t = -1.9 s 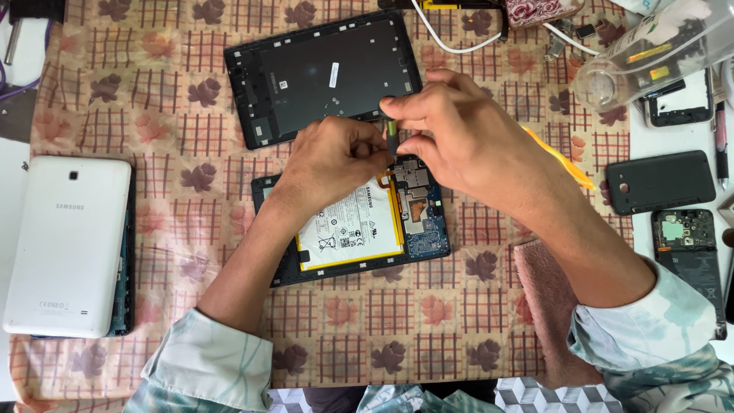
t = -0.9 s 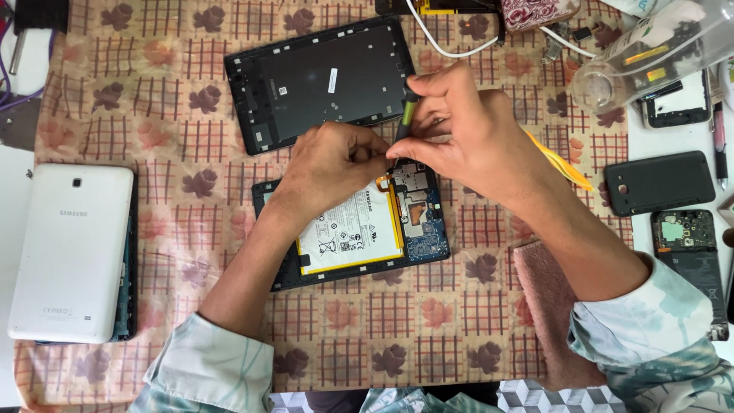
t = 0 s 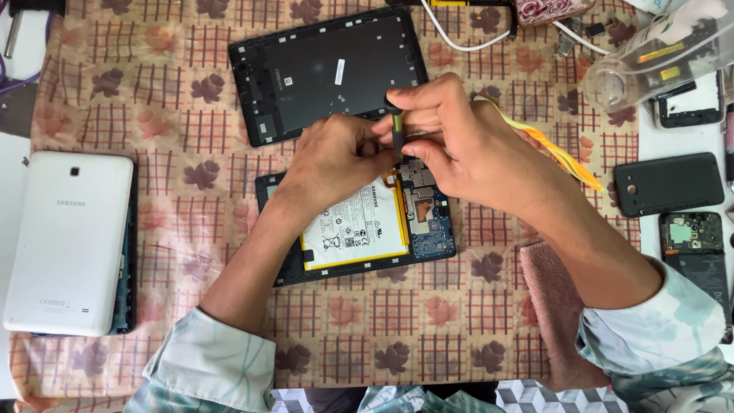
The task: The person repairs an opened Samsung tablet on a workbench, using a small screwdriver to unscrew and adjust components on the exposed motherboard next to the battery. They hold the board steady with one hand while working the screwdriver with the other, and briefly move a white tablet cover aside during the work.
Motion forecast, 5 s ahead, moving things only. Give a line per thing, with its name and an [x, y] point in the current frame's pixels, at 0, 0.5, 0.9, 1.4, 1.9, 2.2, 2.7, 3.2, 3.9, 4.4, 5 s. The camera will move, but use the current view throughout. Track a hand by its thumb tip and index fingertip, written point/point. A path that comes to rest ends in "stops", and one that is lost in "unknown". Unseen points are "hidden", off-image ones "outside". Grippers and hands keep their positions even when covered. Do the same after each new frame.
small black and green screwdriver: [398, 131] [403, 121] [410, 126] [418, 120] [444, 84] [426, 106] [411, 124] stops
left hand: [391, 159]/[382, 163] [394, 159]/[392, 153] [387, 162]/[389, 158] [380, 142]/[387, 144] [380, 143]/[389, 145] [393, 152]/[395, 146] [389, 159]/[388, 157] [389, 160]/[388, 154] [392, 157]/[387, 156] [388, 159]/[389, 153] [390, 159]/[385, 158]
right hand: [403, 145]/[409, 95] [404, 145]/[418, 81] [401, 148]/[428, 92] [409, 143]/[451, 81] [431, 103]/[485, 33] [418, 127]/[454, 64] [410, 138]/[429, 93] [407, 147]/[424, 97] [407, 146]/[421, 102] [403, 149]/[427, 97] [412, 139]/[429, 92]

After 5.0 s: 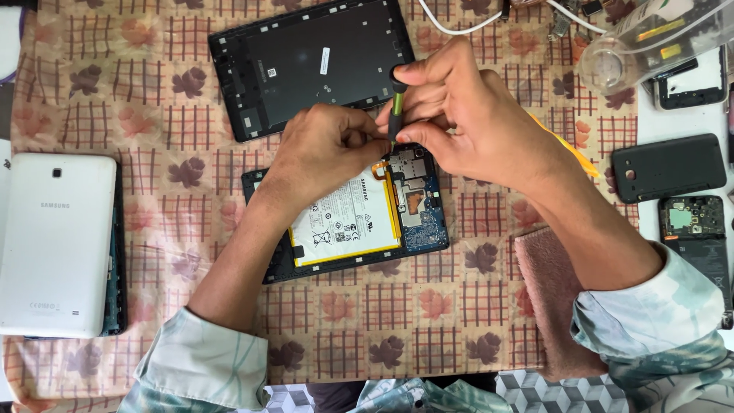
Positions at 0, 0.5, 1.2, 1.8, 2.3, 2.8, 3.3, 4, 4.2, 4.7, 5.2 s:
small black and green screwdriver: [396, 116] [393, 125] [391, 122] [470, 38] [422, 80] [411, 94] [403, 102] [395, 114] [391, 116] [390, 115] [396, 100]
left hand: [381, 150]/[376, 149] [377, 153]/[374, 153] [377, 152]/[378, 150] [383, 149]/[382, 142] [366, 156]/[379, 143] [380, 151]/[382, 140] [376, 149]/[381, 140] [380, 151]/[369, 153] [381, 155]/[374, 145] stops
right hand: [402, 129]/[417, 78] [398, 139]/[418, 90] [391, 142]/[407, 90] [455, 54]/outside [416, 108]/[435, 16] [403, 121]/[428, 41] [403, 125]/[419, 57] [392, 134]/[400, 72] [380, 143]/[390, 75] [383, 146]/[389, 65] [390, 135]/[399, 45]

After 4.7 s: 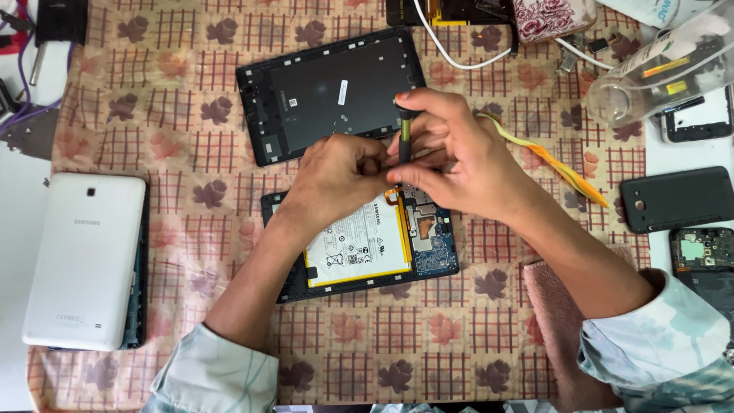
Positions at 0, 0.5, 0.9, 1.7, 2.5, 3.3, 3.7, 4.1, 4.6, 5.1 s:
small black and green screwdriver: [405, 145] [410, 130] [405, 136] [411, 127] [404, 137] [408, 148] [400, 150] [403, 142] [408, 130] [407, 136]
left hand: [392, 180]/[382, 177] [390, 182]/[384, 179] [390, 180]/[383, 178] [392, 180]/[388, 173] [392, 180]/[387, 170] [386, 182]/[391, 166] [392, 182]/[390, 167] [394, 178]/[392, 162] [393, 177]/[390, 168] [396, 176]/[384, 176]
right hand: [397, 173]/[405, 99] [403, 162]/[415, 80] [402, 166]/[404, 92] [404, 160]/[412, 77] [399, 173]/[399, 85] [399, 170]/[418, 115] [387, 181]/[398, 113] [392, 180]/[401, 101] [407, 159]/[406, 80] [416, 158]/[403, 91]

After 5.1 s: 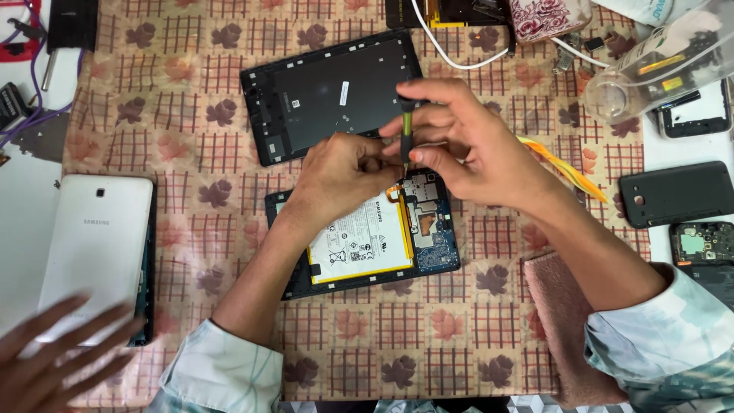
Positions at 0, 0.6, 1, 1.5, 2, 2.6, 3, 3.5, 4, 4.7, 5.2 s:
left hand: [397, 175]/[385, 176] [395, 178]/[392, 171] [397, 175]/[398, 164] [400, 176]/[389, 173] [399, 174]/[393, 168] [398, 176]/[398, 165] [397, 178]/[389, 174] [398, 175]/[397, 163] stops
right hand: [416, 157]/[402, 90] [408, 159]/[415, 110] [409, 162]/[424, 112] [410, 167]/[421, 115] [417, 160]/[427, 110] [410, 148]/[432, 95] [408, 162]/[416, 117] [411, 160]/[429, 108] [411, 165]/[439, 113] stops

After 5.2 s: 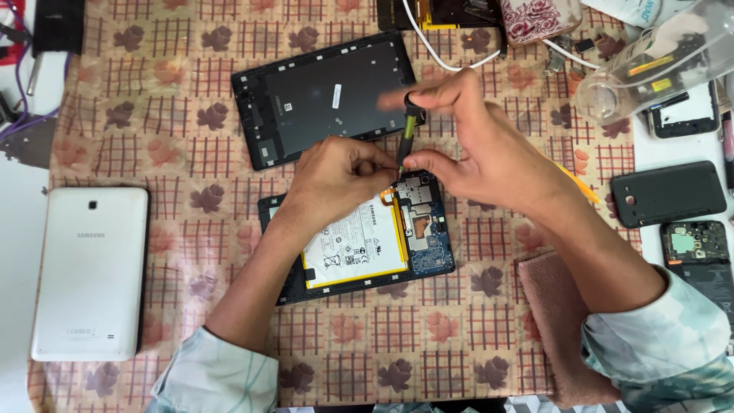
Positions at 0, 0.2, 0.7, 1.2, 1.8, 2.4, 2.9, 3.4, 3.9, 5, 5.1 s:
small black and green screwdriver: [407, 138] [409, 138] [403, 145] [402, 146] [397, 153] [400, 148] [396, 158] [394, 158] [440, 112] [422, 120] [422, 122]
left hand: [389, 180]/[393, 170] [390, 180]/[392, 167] [390, 181]/[390, 167] [390, 180]/[388, 172] [385, 182]/[385, 174] [387, 179]/[381, 181] [386, 184]/[387, 178] [386, 187]/[388, 178] [396, 180]/[386, 163] [382, 176]/[386, 169] [382, 176]/[386, 169]
right hand: [411, 162]/[433, 111] [408, 153]/[426, 103] [395, 170]/[428, 109] [411, 160]/[427, 110] [393, 174]/[410, 122] [410, 159]/[414, 113] [397, 172]/[405, 125] [394, 173]/[404, 135] [438, 128]/[459, 53] [421, 140]/[438, 73] [421, 143]/[438, 75]

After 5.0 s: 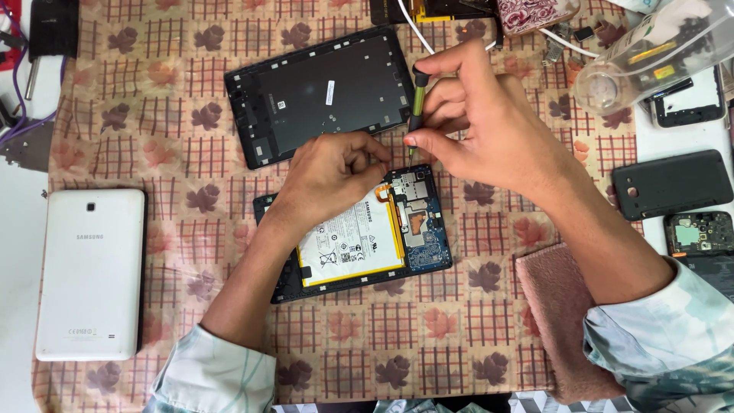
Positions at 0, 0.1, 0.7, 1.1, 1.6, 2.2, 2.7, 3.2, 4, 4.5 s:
small black and green screwdriver: [416, 115] [416, 117] [414, 119] [416, 118] [426, 101] [467, 108] [454, 116] [431, 125] [429, 120] [421, 122]
left hand: [378, 172]/[383, 164] [378, 172]/[383, 165] [380, 171]/[384, 165] [378, 171]/[387, 164] [382, 167]/[388, 160] [390, 174]/[387, 166] [379, 172]/[386, 164] [380, 171]/[387, 163] [378, 167]/[385, 154] outside/[427, 296]
right hand: [416, 135]/[431, 66] [416, 138]/[431, 68] [414, 141]/[427, 72] [414, 136]/[428, 70] [425, 115]/[444, 48] [454, 106]/[506, 62] [443, 122]/[488, 81] [408, 146]/[449, 85] [418, 142]/[442, 76] [412, 149]/[436, 79]

